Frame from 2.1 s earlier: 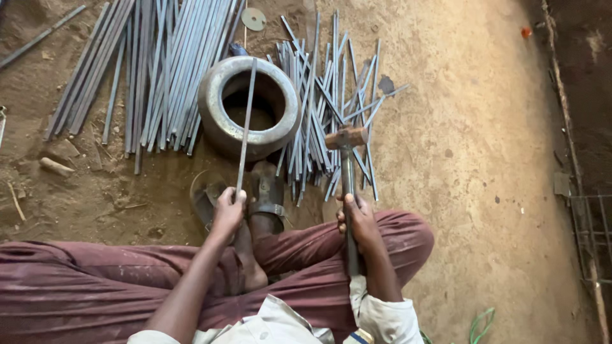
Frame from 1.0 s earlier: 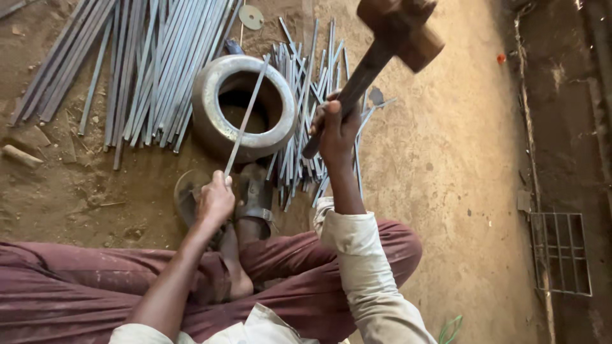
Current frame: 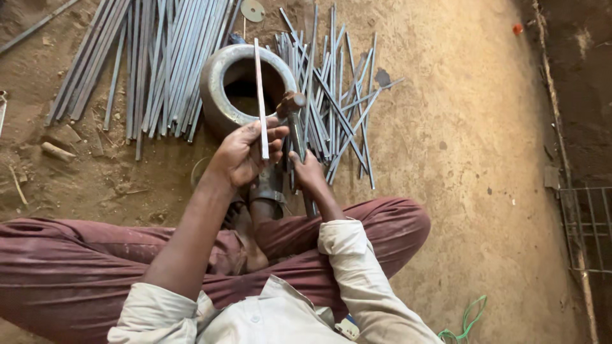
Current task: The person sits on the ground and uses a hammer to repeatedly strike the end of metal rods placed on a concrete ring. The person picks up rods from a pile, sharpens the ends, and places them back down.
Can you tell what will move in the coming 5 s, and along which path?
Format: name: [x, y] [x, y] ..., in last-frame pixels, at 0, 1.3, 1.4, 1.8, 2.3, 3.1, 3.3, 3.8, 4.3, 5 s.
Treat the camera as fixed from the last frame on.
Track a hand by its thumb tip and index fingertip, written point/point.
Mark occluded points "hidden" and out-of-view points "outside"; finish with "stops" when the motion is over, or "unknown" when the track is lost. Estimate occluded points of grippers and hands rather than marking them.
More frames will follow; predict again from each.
left hand: [256, 120]/[275, 120] [262, 118]/[275, 117] [262, 118]/[275, 117] [263, 119]/[274, 119] [266, 123]/[272, 126] [267, 122]/[271, 125] [269, 125]/[266, 126] [272, 124]/[267, 122] [251, 115]/[266, 124] [261, 108]/[277, 111]

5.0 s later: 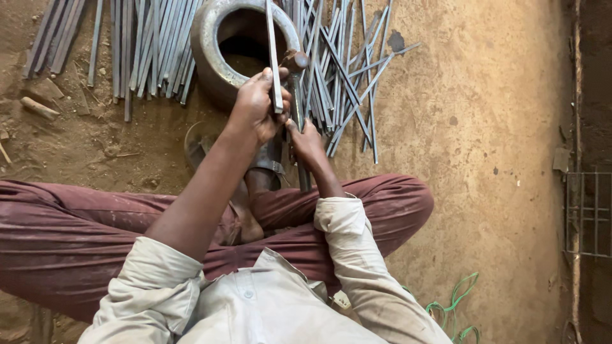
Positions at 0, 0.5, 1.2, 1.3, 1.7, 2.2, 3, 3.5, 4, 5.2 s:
hammer with rusty head and metal handle: [297, 108] [298, 108] [297, 108] [295, 106] [295, 106] [299, 104] [288, 103] [285, 101] [283, 100] [282, 96]
square steel rod: [273, 46] [276, 46] [225, 72] [235, 77] [236, 73] outside outside outside outside hidden
left hand: [266, 70]/[283, 74] [268, 70]/[285, 74] [238, 106]/[239, 111] [243, 110]/[246, 115] [236, 107]/[246, 110] [83, 53]/[105, 47] outside outside outside outside
right hand: [288, 121]/[293, 125] [287, 121]/[292, 125] [288, 118]/[293, 124] [287, 117]/[293, 124] [284, 115]/[290, 122] [289, 111]/[292, 119] [278, 114]/[283, 121] [275, 112]/[280, 119] [273, 112]/[278, 121] [273, 108]/[277, 115]

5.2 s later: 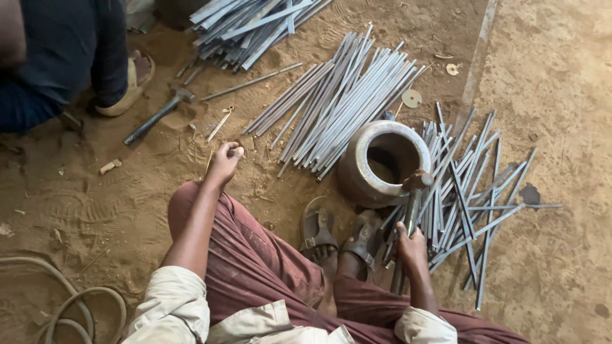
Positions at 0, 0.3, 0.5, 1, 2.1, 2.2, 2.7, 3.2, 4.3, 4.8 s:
hammer with rusty head and metal handle: [410, 217] [410, 217] [410, 216] [408, 214] [409, 216] [409, 217] [410, 215] [414, 213] [397, 209] [400, 211]
left hand: [242, 150]/[238, 144] [243, 152]/[240, 147] [243, 152]/[240, 147] [244, 153]/[242, 150] [246, 154]/[241, 149] [246, 155]/[242, 149] [244, 156]/[240, 151] [249, 156]/[245, 151] [217, 145]/[213, 134] [245, 182]/[245, 174]
right hand: [399, 224]/[400, 231] [399, 224]/[400, 231] [398, 222]/[400, 229] [398, 221]/[399, 228] [398, 223]/[401, 230] [399, 223]/[401, 230] [399, 222]/[401, 228] [402, 220]/[405, 228] [384, 217]/[388, 225] [393, 212]/[396, 217]

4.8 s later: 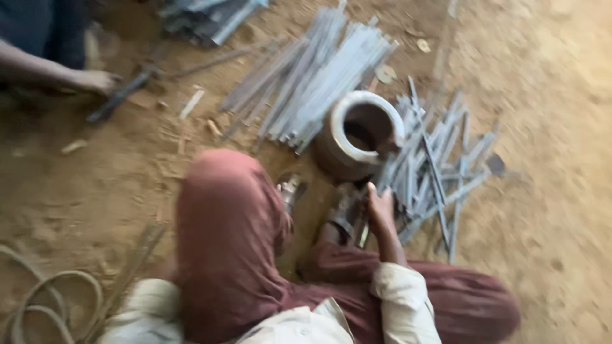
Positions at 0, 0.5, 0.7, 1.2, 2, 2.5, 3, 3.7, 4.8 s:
hammer with rusty head and metal handle: [377, 183] [382, 186] [384, 188] [396, 183] [366, 204] [370, 208] [368, 211] stops
left hand: [225, 155]/[225, 147] [285, 196]/[289, 186] [287, 199]/[292, 185] [280, 194]/[286, 190] [281, 203]/[282, 200] [239, 152]/[237, 150] [248, 135]/[238, 134] [243, 141]/[237, 142] [229, 141]/[218, 138]
right hand: [370, 184]/[373, 189] [372, 184]/[374, 191] [373, 184]/[377, 191] [391, 177]/[385, 183] [359, 204]/[358, 209] [357, 212]/[365, 213] [352, 214]/[359, 218] stops

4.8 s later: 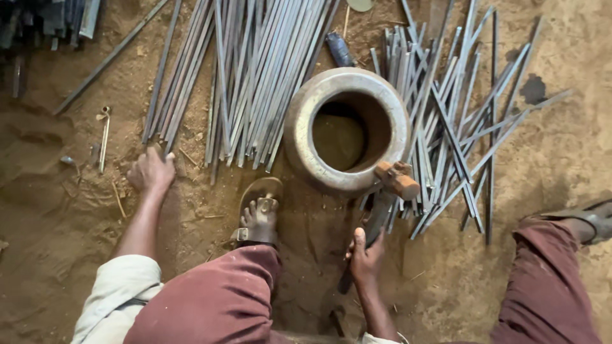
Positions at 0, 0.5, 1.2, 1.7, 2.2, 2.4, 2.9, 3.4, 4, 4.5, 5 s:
hammer with rusty head and metal handle: [375, 220] [379, 219] [402, 225] [416, 236] [388, 235] [392, 231] [391, 227] [390, 221] [390, 217] [413, 218] [426, 140]
square steel rod: [189, 88] [190, 98] [346, 160] [377, 180] [406, 223] [403, 222] [394, 212] [387, 196] [373, 199] [368, 168] [367, 168]
left hand: [170, 156]/[155, 157] [169, 171]/[163, 177] [322, 225]/[320, 216] [359, 243]/[363, 244] [392, 261]/[412, 257] [380, 266]/[402, 260] [380, 270]/[401, 263] [373, 266]/[386, 255] [360, 269]/[368, 266] [346, 238]/[344, 246] [346, 238]/[345, 244]
right hand: [358, 232]/[369, 223] [360, 232]/[369, 224] [392, 233]/[386, 227] [404, 249]/[402, 241] [376, 244]/[374, 236] [378, 243]/[379, 232] [376, 246]/[377, 237] [382, 237]/[381, 229] [379, 233]/[383, 226] [400, 231]/[399, 227] [432, 146]/[435, 147]

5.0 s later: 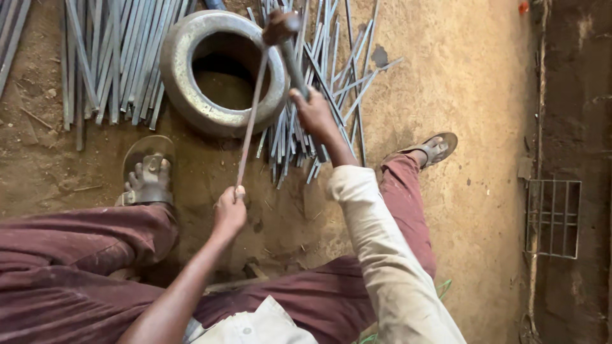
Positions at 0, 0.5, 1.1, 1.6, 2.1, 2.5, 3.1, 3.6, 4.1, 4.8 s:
hammer with rusty head and metal handle: [296, 76] [293, 127] [286, 154] [286, 156] [289, 157] [403, 73] [307, 128] [319, 44] [307, 111] [332, 217]
square steel rod: [252, 117] [257, 110] [258, 125] [265, 130] [256, 124] [261, 128] [256, 125] [259, 125] [257, 121] [244, 72]
left hand: [242, 186]/[242, 195] [240, 186]/[238, 194] [243, 180]/[264, 177] [264, 190]/[269, 186] [243, 201]/[249, 214] [248, 205]/[248, 219] [249, 201]/[254, 216] [246, 196]/[250, 213] [245, 186]/[251, 202] [297, 133]/[306, 141]
right hand: [302, 81]/[305, 83] [292, 150]/[297, 155] [282, 166]/[284, 169] [280, 168]/[282, 173] [282, 168]/[280, 175] [361, 99]/[359, 87] [302, 142]/[299, 145] [305, 71]/[303, 85] [302, 129]/[301, 134] [329, 225]/[318, 221]

